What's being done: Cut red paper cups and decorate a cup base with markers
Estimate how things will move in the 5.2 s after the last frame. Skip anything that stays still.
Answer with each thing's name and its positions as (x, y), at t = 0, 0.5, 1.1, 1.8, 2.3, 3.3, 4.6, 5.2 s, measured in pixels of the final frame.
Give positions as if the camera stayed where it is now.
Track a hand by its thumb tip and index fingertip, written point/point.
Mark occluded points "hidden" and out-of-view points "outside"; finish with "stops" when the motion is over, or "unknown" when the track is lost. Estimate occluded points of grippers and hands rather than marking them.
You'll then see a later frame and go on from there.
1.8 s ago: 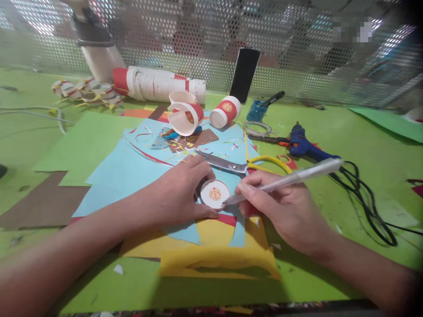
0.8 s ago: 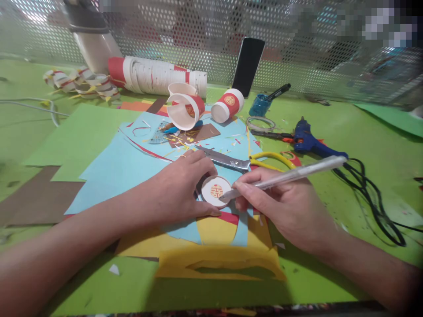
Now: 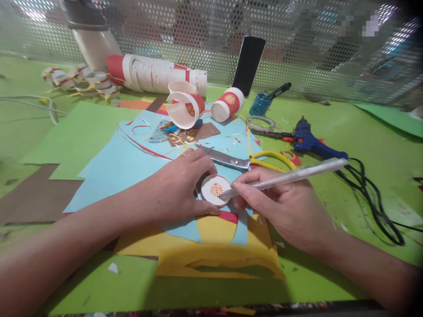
white pen: (285, 180) (284, 179) (283, 180) (285, 177) (283, 180) (298, 168) (300, 175) (296, 168)
left hand: (222, 207)/(213, 185) (221, 208)/(214, 185) (220, 207)/(213, 184) (221, 206)/(214, 183) (221, 206)/(212, 183) (216, 202)/(217, 184) (220, 209)/(232, 158) (196, 202)/(241, 162)
right hand: (232, 188)/(232, 194) (234, 189)/(233, 198) (237, 191)/(236, 202) (235, 185)/(234, 196) (235, 188)/(234, 201) (254, 169)/(243, 176) (250, 174)/(244, 177) (254, 166)/(249, 180)

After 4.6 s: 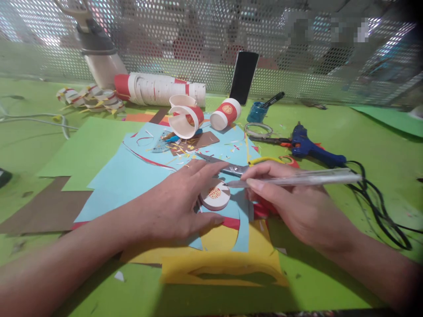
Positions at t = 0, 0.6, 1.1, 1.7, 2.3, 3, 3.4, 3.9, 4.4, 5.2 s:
white pen: (294, 180) (290, 174) (288, 175) (284, 179) (279, 187) (276, 190) stops
left hand: (221, 216)/(231, 165) (198, 209)/(239, 169) (221, 205)/(227, 167) (208, 215)/(235, 173) (213, 215)/(229, 168) (214, 215)/(230, 171) (214, 215)/(230, 171) (213, 215)/(230, 171) (216, 215)/(230, 171) (211, 215)/(231, 172)
right hand: (248, 180)/(243, 183) (251, 174)/(247, 186) (249, 175)/(246, 186) (248, 180)/(242, 187) (241, 189)/(243, 197) (237, 194)/(238, 201) (236, 193)/(238, 201) (235, 194)/(238, 201) (235, 193)/(238, 201) (236, 196)/(240, 204)

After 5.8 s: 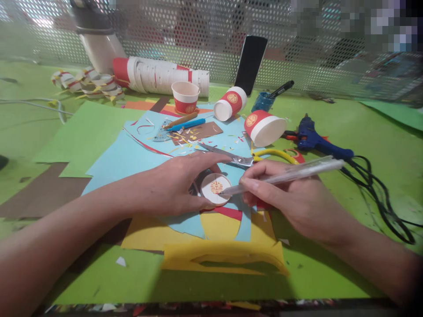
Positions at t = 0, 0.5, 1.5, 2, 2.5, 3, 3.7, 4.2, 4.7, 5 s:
white pen: (282, 178) (281, 179) (283, 182) (284, 181) (283, 184) (307, 169) (295, 162) (289, 166) stops
left hand: (215, 205)/(235, 162) (216, 203)/(234, 164) (218, 203)/(237, 170) (220, 201)/(240, 170) (219, 202)/(241, 171) (218, 202)/(237, 169) (223, 209)/(239, 165) (203, 207)/(243, 170) (219, 218)/(236, 165) (216, 214)/(234, 167)
right hand: (241, 181)/(242, 189) (241, 183)/(243, 191) (242, 189)/(244, 197) (242, 185)/(244, 194) (240, 191)/(243, 199) (260, 169)/(255, 174) (263, 164)/(256, 175) (256, 170)/(249, 177) (256, 172)/(251, 174) (254, 175)/(249, 177)

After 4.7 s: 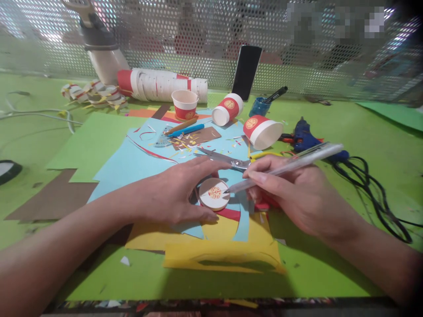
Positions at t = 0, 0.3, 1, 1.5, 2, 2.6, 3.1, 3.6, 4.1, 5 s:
white pen: (284, 170) (281, 171) (282, 173) (285, 181) (276, 182) stops
left hand: (217, 219)/(233, 168) (215, 215)/(231, 170) (210, 211)/(236, 168) (216, 210)/(236, 167) (213, 213)/(234, 168) (213, 216)/(233, 169) (212, 212)/(231, 166) (210, 211)/(232, 167) (213, 211)/(233, 166) (214, 211)/(234, 168)
right hand: (250, 174)/(246, 176) (249, 177)/(245, 180) (248, 179)/(241, 184) (245, 185)/(241, 195) (239, 187)/(238, 196) stops

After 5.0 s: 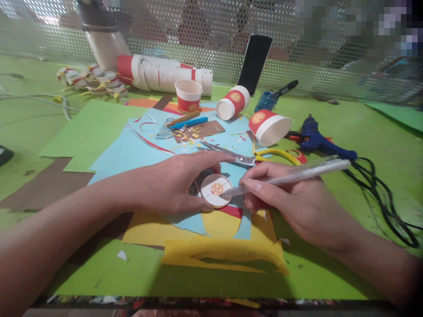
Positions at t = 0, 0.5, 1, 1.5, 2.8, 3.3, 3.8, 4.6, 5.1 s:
white pen: (286, 180) (286, 180) (286, 179) (285, 180) (289, 178) (288, 177) (292, 173) stops
left hand: (216, 207)/(239, 163) (216, 206)/(239, 162) (217, 207)/(239, 164) (217, 205)/(240, 164) (213, 206)/(233, 169) (212, 206)/(230, 171) (216, 206)/(231, 173) stops
right hand: (243, 182)/(245, 193) (244, 183)/(245, 193) (245, 183)/(246, 195) (242, 182)/(244, 193) (247, 180)/(248, 192) (246, 182)/(247, 193) (251, 177)/(248, 186) (251, 177)/(251, 185) (250, 178)/(254, 189)

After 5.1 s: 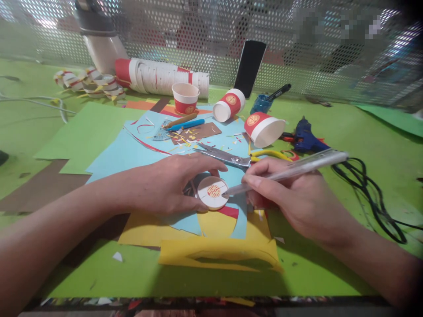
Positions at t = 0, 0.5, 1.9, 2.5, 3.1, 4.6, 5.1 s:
white pen: (286, 174) (284, 175) (283, 178) (278, 180) stops
right hand: (244, 178)/(248, 189) (244, 179)/(248, 190) (243, 183)/(245, 194) (237, 186)/(240, 195) (237, 186)/(240, 197) stops

